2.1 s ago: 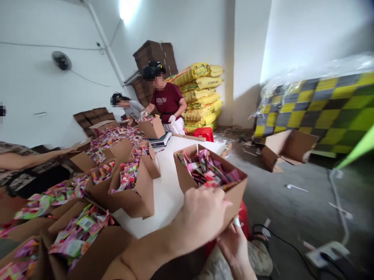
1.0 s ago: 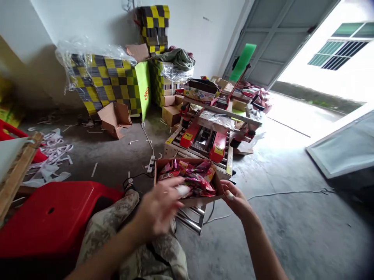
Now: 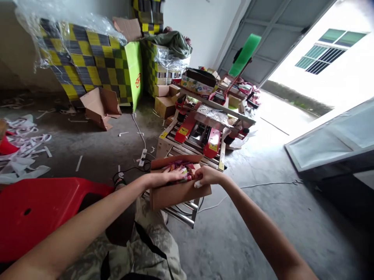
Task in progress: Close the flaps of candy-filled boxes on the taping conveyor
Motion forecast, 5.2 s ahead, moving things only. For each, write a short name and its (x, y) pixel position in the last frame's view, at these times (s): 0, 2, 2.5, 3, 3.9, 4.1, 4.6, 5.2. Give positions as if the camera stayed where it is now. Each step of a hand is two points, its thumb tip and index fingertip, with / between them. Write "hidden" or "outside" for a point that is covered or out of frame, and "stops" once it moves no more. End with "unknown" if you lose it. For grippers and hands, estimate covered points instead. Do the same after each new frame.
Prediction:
cardboard box of candy: (178, 182) (191, 168) hidden hidden hidden hidden hidden hidden
cardboard box of candy: hidden hidden hidden hidden (183, 182) (187, 182) (179, 182) (186, 189)
right hand: (196, 188)/(199, 184) (185, 191)/(190, 166) unknown

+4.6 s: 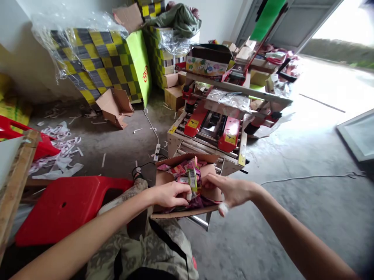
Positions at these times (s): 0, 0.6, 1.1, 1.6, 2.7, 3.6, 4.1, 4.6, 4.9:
cardboard box of candy: (186, 185) (194, 196) (199, 197) (201, 193) (201, 191) (202, 172) hidden hidden hidden
left hand: (189, 205)/(188, 204) (203, 195)/(200, 191) (166, 182)/(164, 166) (194, 168)/(192, 155) (201, 159)/(201, 154) (187, 158)/(182, 147) outside outside unknown
right hand: (213, 211)/(205, 189) (207, 182)/(209, 166) (189, 193)/(185, 174) (196, 194)/(189, 185) (189, 232)/(206, 191) (196, 195)/(201, 168) unknown

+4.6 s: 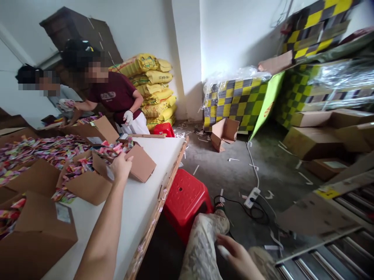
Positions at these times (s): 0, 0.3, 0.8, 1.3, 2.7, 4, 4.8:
cardboard box of candy: (127, 161) (143, 187) (249, 246) outside outside outside outside
left hand: (132, 156)/(128, 156) (140, 184)/(132, 185) unknown
right hand: (220, 247)/(213, 235) (186, 196)/(167, 196) unknown

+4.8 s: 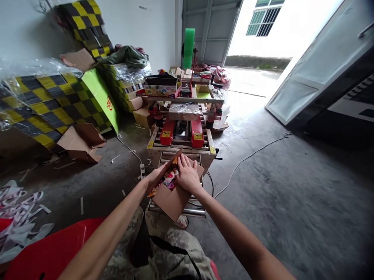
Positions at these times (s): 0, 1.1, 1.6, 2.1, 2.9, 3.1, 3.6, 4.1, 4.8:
cardboard box of candy: (174, 187) (177, 165) hidden hidden hidden hidden hidden hidden hidden
cardboard box of candy: hidden hidden hidden hidden outside (74, 257) (179, 185) (179, 188) (182, 183)
left hand: (170, 159)/(177, 159) (166, 178)/(164, 167) unknown
right hand: (177, 169)/(178, 157) (161, 205)/(159, 179) unknown

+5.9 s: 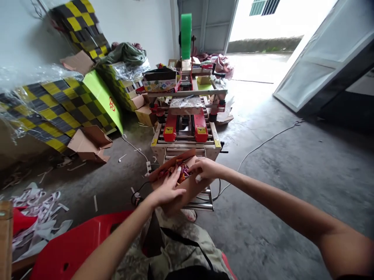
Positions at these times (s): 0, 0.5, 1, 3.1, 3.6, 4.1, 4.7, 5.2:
cardboard box of candy: hidden hidden hidden hidden (106, 238) (173, 183) (166, 187) (173, 183)
left hand: (186, 189)/(181, 167) (174, 187)/(164, 167) (186, 168)/(183, 158) unknown
right hand: (195, 176)/(188, 168) (188, 174)/(186, 161) (191, 177)/(187, 163) outside unknown

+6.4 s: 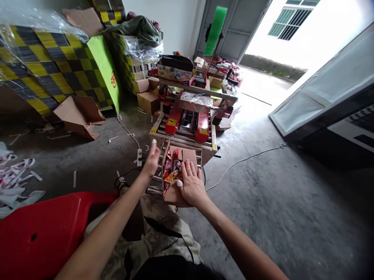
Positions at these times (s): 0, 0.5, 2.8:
left hand: (157, 148)/(156, 139) (170, 153)/(170, 143) unknown
right hand: (177, 179)/(182, 163) (172, 178)/(168, 166) (101, 246)/(97, 242)

